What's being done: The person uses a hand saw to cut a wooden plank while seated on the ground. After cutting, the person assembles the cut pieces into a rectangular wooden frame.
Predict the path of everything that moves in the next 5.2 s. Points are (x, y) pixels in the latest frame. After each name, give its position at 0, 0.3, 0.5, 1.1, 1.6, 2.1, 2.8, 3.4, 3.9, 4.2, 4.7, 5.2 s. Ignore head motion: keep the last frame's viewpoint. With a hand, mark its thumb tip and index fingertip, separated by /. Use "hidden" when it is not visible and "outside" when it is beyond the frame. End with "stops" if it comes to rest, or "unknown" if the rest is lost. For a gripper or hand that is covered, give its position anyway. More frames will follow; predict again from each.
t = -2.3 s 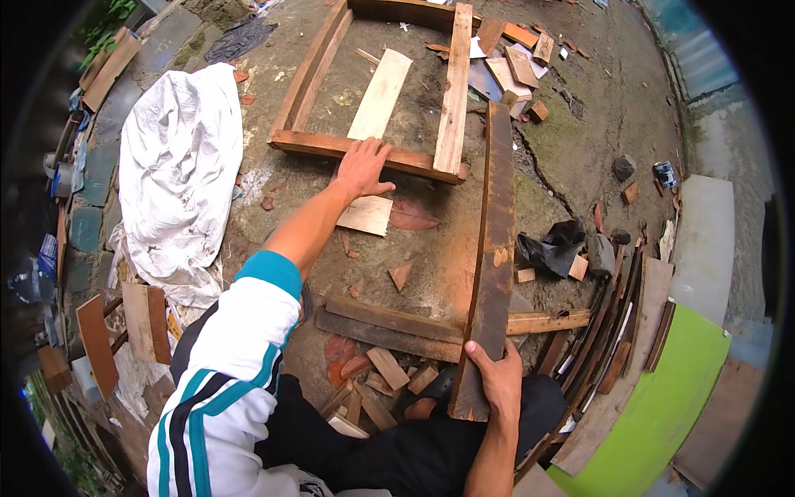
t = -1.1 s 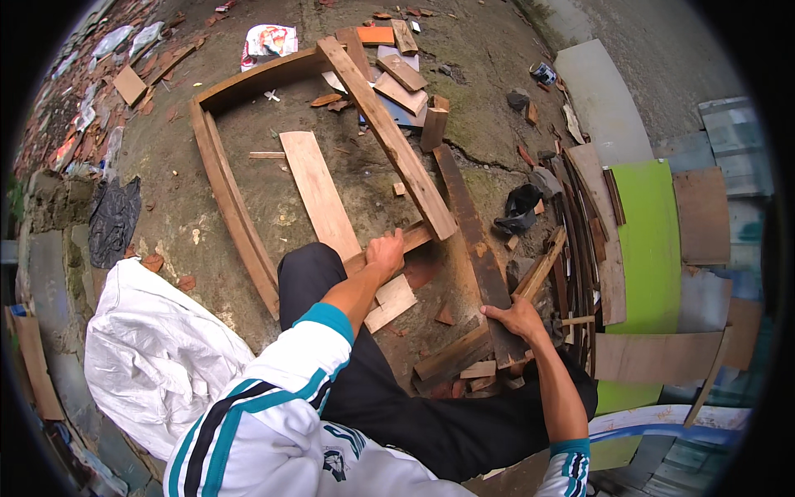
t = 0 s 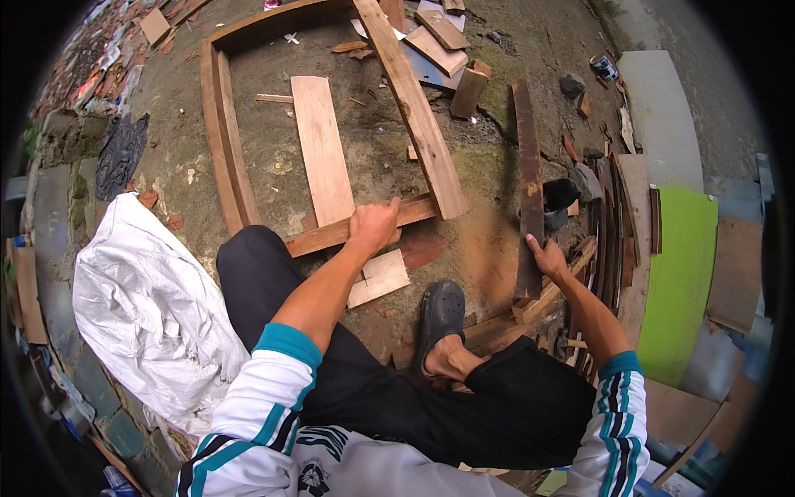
dark weathered wooden plank: (530, 193) (488, 171) (486, 159) stops
light wooden beam with nail holes: (411, 99) (411, 99) (411, 99) (410, 100) (410, 105) (410, 104) (410, 103) (409, 90) (410, 87) (406, 89) (389, 83) (397, 84)
U-shaped wooden frame with white glue line: (214, 139) (221, 150) (223, 152) (216, 157) (215, 163) (218, 165) (217, 166) (220, 157) (229, 155) (221, 162) (215, 162) (213, 153)
left hand: (398, 231)/(391, 207) (397, 232)/(391, 208) (406, 224)/(396, 202) (251, 232)/(237, 242) (238, 238)/(228, 250) (250, 215)/(238, 226) (250, 231)/(236, 226) (228, 212)/(239, 218) (227, 238)/(233, 241) (247, 243)/(233, 246) (282, 237)/(235, 243) (276, 237)/(228, 238)
right hand: (529, 237)/(539, 250) (477, 192)/(479, 204) (478, 169)/(449, 176) (474, 174)/(456, 186) (476, 170)/(457, 183) (472, 172)/(455, 182) (474, 171)/(459, 180) (465, 173)/(456, 176) (464, 164)/(463, 171) (450, 147)/(460, 152) (427, 175)/(454, 158) (423, 175)/(450, 160)

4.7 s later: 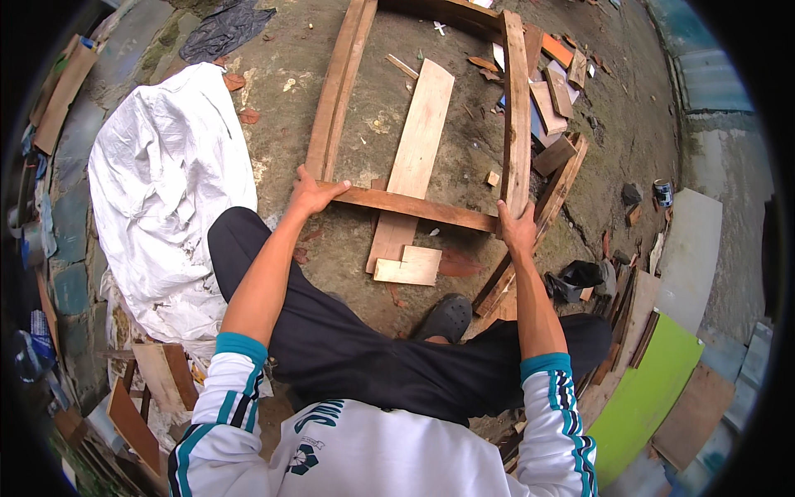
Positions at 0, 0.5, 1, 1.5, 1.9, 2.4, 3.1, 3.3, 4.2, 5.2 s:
light wooden beam with nail holes: (517, 114) (518, 117) (519, 118) (517, 114) (518, 112) (521, 112) (525, 118) (524, 118) (520, 138) (513, 170)
U-shaped wooden frame with white glue line: (332, 84) (338, 75) (345, 79) (356, 67) (338, 79) (338, 85) (343, 83) (341, 85) (333, 88) (344, 81)
left hand: (350, 184)/(297, 167) (343, 181)/(293, 158) (434, 223)/(407, 180) (352, 137)/(318, 116) (326, 90)/(316, 109) (354, 84)/(340, 85) (359, 81)/(348, 78) (356, 80)/(343, 80) (354, 77)/(331, 72) (348, 68)/(322, 56)
right hand: (500, 203)/(524, 201) (498, 201)/(521, 201) (495, 200)/(519, 199) (488, 201)/(513, 199) (497, 204)/(523, 208) (505, 213)/(531, 230) (508, 214)/(524, 233) (506, 215)/(527, 234) (531, 220)/(531, 235) (530, 243)/(513, 231)

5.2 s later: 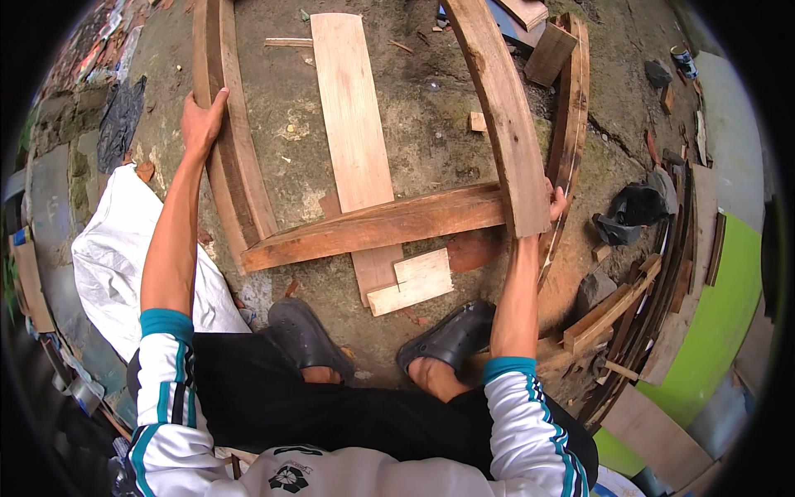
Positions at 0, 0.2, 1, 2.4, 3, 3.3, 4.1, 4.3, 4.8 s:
light wooden beam with nail holes: (502, 93) (501, 92) (507, 84) (454, 5) (458, 4) outside outside outside (459, 14)
U-shaped wooden frame with white glue line: (212, 118) (212, 127) (220, 132) (235, 103) (212, 101) (210, 97) (214, 65) (223, 69) (220, 81)
left hand: (226, 90)/(198, 94) (219, 101)/(197, 97) (409, 256)/(395, 203) (266, 74)/(235, 50) (260, 86)/(231, 67) (265, 92)/(230, 73) outside outside outside
right hand: (560, 185)/(532, 177) (557, 184)/(536, 182) (556, 187)/(544, 190) (495, 113)/(535, 86) (429, 23)/outside (430, 25)/(469, 10) (429, 28)/(468, 12) (434, 30)/(481, 17) (437, 40)/(478, 32)

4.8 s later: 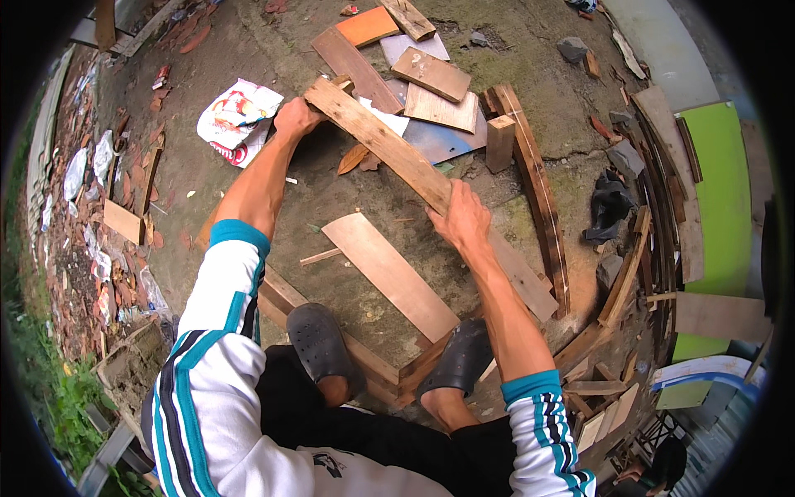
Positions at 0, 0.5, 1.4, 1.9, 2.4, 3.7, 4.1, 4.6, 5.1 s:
light wooden beam with nail holes: (437, 190) (438, 189) (409, 235) (389, 233) stops
left hand: (326, 113)/(302, 111) (329, 113)/(306, 108) (233, 227)/(199, 238) (232, 235)/(212, 241) (232, 235)/(214, 241) (229, 235)/(209, 246) (231, 233)/(210, 246) (232, 231)/(211, 243) (243, 231)/(222, 240)
right hand: (431, 211)/(451, 183) (434, 210)/(455, 182) (436, 249)/(428, 217) (332, 82)/(374, 68) (342, 78)/(376, 63) (350, 73)/(364, 76) (348, 73)/(366, 75) (351, 72)/(371, 74) (356, 82)/(381, 67)

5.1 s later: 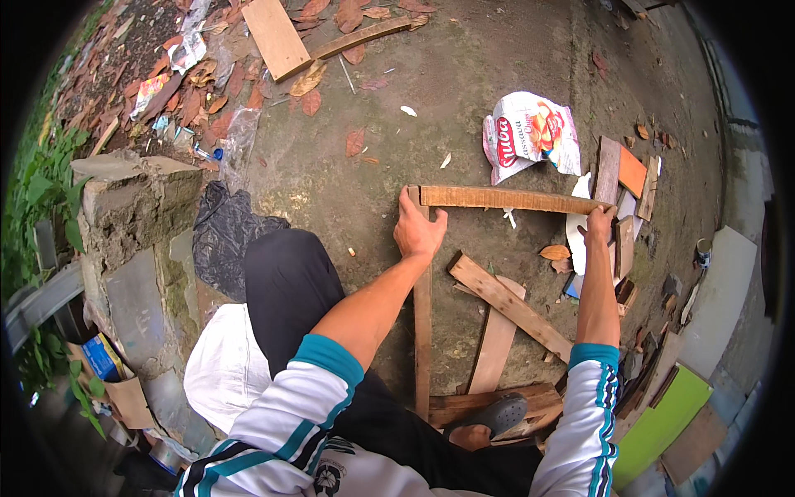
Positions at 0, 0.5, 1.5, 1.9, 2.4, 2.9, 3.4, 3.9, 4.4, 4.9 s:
U-shaped wooden frame with white glue line: (422, 304) (424, 309) (422, 294) (419, 292) (421, 315) (422, 324) (532, 434) (597, 470) (594, 432) (590, 446)
left hand: (439, 210)/(400, 187) (439, 214)/(402, 187) (430, 204)/(394, 173) (430, 202)/(404, 163) (428, 195)/(407, 163) (432, 183)/(419, 166) (583, 283)/(590, 275) (690, 316)/(670, 333) (689, 280)/(668, 286) (687, 272)/(676, 268)
right hand: (598, 203)/(611, 207) (503, 209)/(531, 197) (494, 221)/(522, 190) (479, 249)/(504, 222) (433, 349)/(454, 344) (408, 342)/(432, 350) (518, 478)/(527, 476) outside (581, 474)/(558, 475) (562, 490)/(574, 481)

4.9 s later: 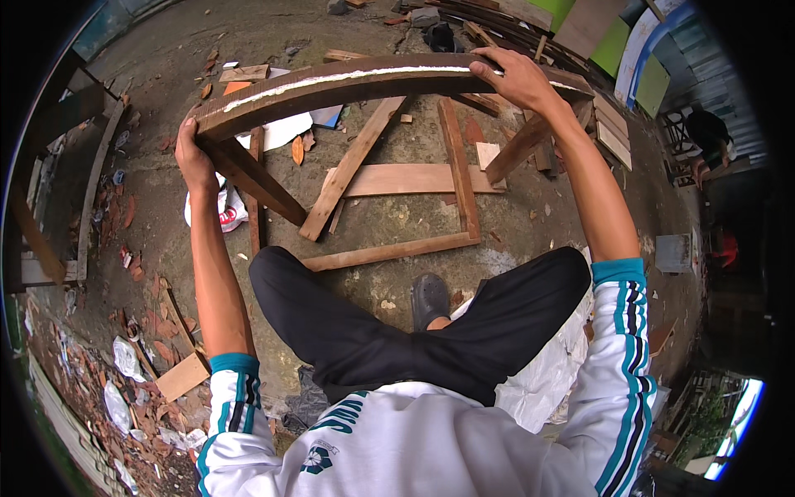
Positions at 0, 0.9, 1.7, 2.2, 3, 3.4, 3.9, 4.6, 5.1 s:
U-shaped wooden frame with white glue line: (379, 81) (398, 91) (405, 86) (445, 94) (499, 105) (489, 102) (491, 117) (463, 55) (458, 85)
left hand: (187, 124)/(203, 115) (235, 82)/(241, 76) (201, 79)/(239, 65) (514, 87)/(477, 71) (556, 127)/(525, 127) (539, 133)/(510, 124) (541, 156)/(517, 139) (479, 71)/(473, 74) (481, 104)/(463, 84)
right hand: (466, 73)/(477, 57) (507, 136)/(525, 96) (504, 128)/(519, 91) (516, 120)/(521, 87) (599, 189)/(588, 194) (606, 180)/(597, 186) (569, 119)/(565, 124) (541, 79)/(536, 66) (529, 64)/(522, 55)

